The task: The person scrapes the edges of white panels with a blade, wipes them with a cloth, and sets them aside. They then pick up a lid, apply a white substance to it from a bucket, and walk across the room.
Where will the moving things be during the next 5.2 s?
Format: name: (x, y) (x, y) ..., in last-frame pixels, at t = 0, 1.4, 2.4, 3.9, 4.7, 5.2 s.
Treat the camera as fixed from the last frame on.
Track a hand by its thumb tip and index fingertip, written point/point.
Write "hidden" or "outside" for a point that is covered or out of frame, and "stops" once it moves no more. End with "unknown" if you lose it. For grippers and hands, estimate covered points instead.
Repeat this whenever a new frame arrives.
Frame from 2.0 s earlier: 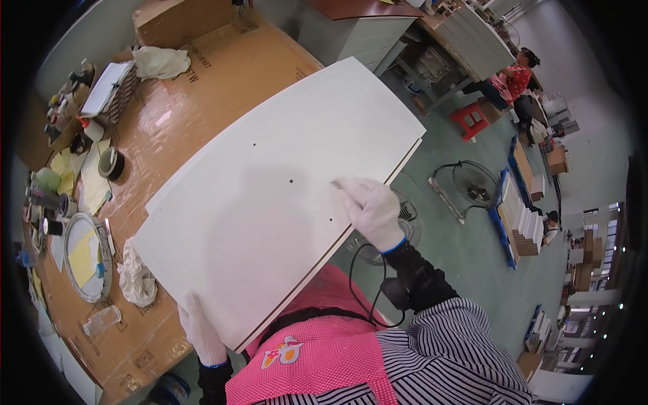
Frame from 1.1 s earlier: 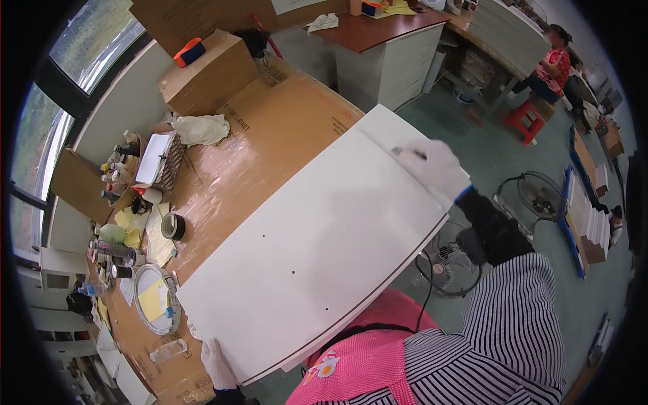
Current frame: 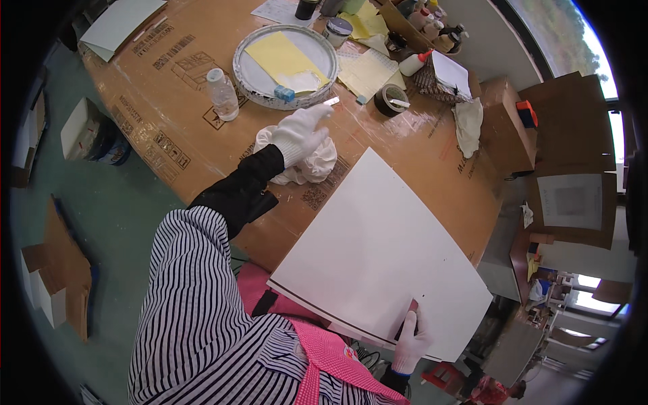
large white panel with three holes: (390, 263) (392, 284) (395, 271) stops
metal blade with black handle: (411, 312) (395, 321) (398, 313) (395, 302) (398, 305) (398, 307)
crumpled white cloth: (304, 160) (307, 150) (305, 154) hidden (330, 182) (334, 178)
left hand: (322, 124)/(323, 104) (303, 175)/(308, 152) (306, 169)/(317, 150) unknown
right hand: (412, 316)/(418, 304) (393, 324)/(398, 314) (399, 317)/(406, 307) (397, 309)/(404, 304) stops

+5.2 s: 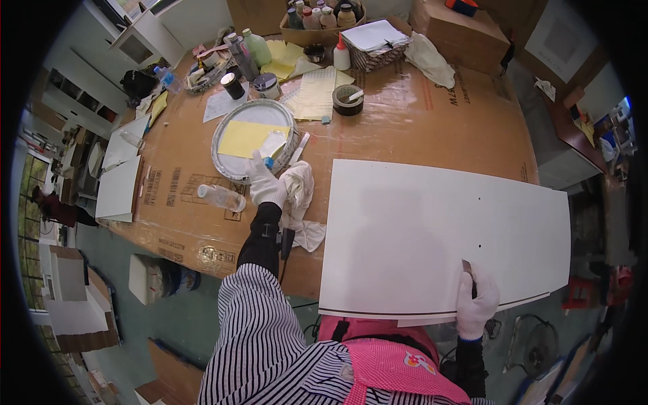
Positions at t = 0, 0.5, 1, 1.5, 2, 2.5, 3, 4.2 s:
metal blade with black handle: (468, 271) (471, 272) (469, 272) (479, 257) (488, 241) stops
paint-stained blue scraper: (268, 162) (270, 156) (273, 149) (451, 249) hidden (605, 194) hidden hidden
left hand: (282, 171)/(250, 155) (282, 167)/(278, 157) (260, 156)/(266, 144) (404, 256)/(440, 205) (494, 254)/(500, 220) (486, 264)/(496, 231) (471, 273)/(472, 259) (245, 195)/(228, 186)
right hand: (469, 276)/(474, 265) (470, 277)/(476, 265) (469, 276)/(474, 266) (479, 282)/(501, 240) unknown

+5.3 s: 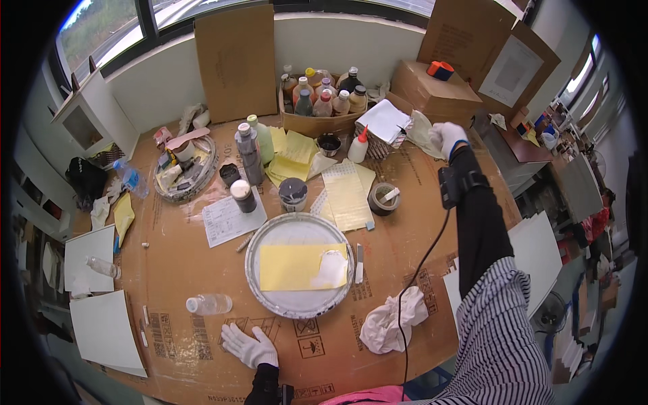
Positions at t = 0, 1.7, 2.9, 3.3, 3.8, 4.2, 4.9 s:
clean blue scraper: hidden hidden (313, 254) (348, 309) (365, 299) stops
round bucket lid with yellow sheet: (300, 265) (300, 265) (300, 265) (300, 265) (283, 271) (287, 292) (332, 400)
left hand: (251, 333)/(226, 329) (239, 344)/(217, 338) (243, 331)/(220, 327) (243, 329)/(219, 326) (242, 331)/(219, 326) (240, 329)/(219, 325) (306, 359)/(308, 347)
right hand: (425, 125)/(425, 126) (362, 144)/(366, 138) (334, 265)/(318, 269) (352, 314)/(354, 310) (317, 295)/(339, 287) (326, 311)/(343, 306) (370, 387)/(379, 377)

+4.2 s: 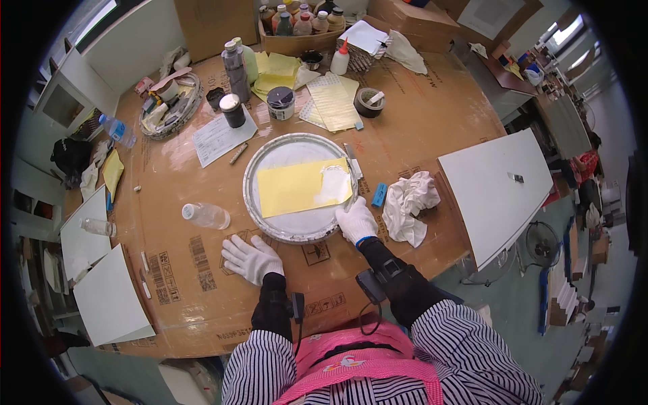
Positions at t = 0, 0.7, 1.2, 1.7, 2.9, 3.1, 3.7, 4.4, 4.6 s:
round bucket lid with yellow sheet: (301, 187) (346, 307) (396, 329) (487, 391) (545, 365) (553, 355) (559, 353) (565, 334) (562, 326)
left hand: (255, 238)/(233, 236) (323, 264)/(325, 250) (397, 288)/(397, 274) (480, 373)/(480, 363) (548, 351)/(546, 346) (554, 342)/(552, 338) (565, 342)/(562, 341) (566, 326)/(564, 326) (564, 320)/(561, 318)
right hand: (341, 209)/(358, 206) (391, 297)/(399, 286) (422, 350)/(422, 335) outside/(472, 403) (538, 378)/(536, 375) (548, 369)/(546, 366) (552, 369)/(549, 370) (557, 372)/(555, 371) (557, 372)/(555, 372)

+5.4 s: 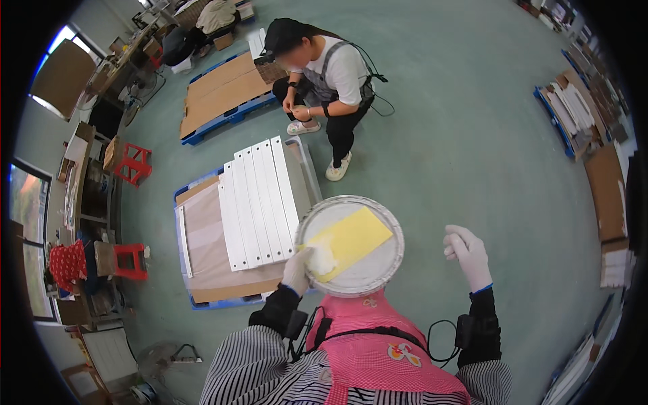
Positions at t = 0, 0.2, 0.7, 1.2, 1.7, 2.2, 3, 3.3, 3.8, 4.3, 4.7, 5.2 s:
round bucket lid with yellow sheet: (349, 245) (391, 187) (426, 87) (415, 43) (403, 33) (400, 29) (398, 32) (396, 30) (395, 33) (398, 34) (401, 35) (403, 37)
left hand: (310, 251)/(316, 247) (363, 185)/(366, 185) (413, 85)/(407, 90) (405, 45)/(402, 50) (395, 36)/(394, 42) (393, 33)/(393, 36) (392, 37)/(392, 40) (390, 35)/(390, 38) (388, 37)/(389, 41) (391, 38)/(391, 45) (395, 39)/(395, 45) (398, 41)/(397, 47)
right hand: (460, 235)/(454, 229) (461, 195)/(455, 196) (473, 106)/(470, 114) (446, 49)/(445, 55) (431, 31)/(432, 37) (432, 27)/(431, 33) (428, 27)/(427, 32) (429, 29)/(427, 34) (427, 30)/(427, 35) (430, 36)/(428, 40) stops

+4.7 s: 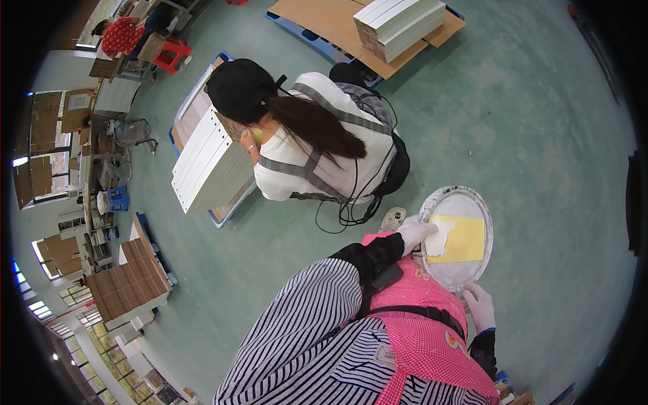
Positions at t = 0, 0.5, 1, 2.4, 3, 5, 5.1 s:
round bucket lid with yellow sheet: (456, 238) (459, 238) (460, 241) (467, 238) stops
left hand: (437, 229)/(432, 227) (442, 232)/(438, 229) (442, 234)/(439, 230) (448, 233)/(448, 228) (449, 231)/(450, 227) (445, 235)/(444, 228) (444, 235)/(444, 228)
right hand: (467, 294)/(466, 286) (472, 293)/(470, 286) (472, 293)/(470, 287) (475, 294)/(473, 288) (475, 292)/(473, 286) (474, 294)/(471, 297) (475, 295)/(472, 298)

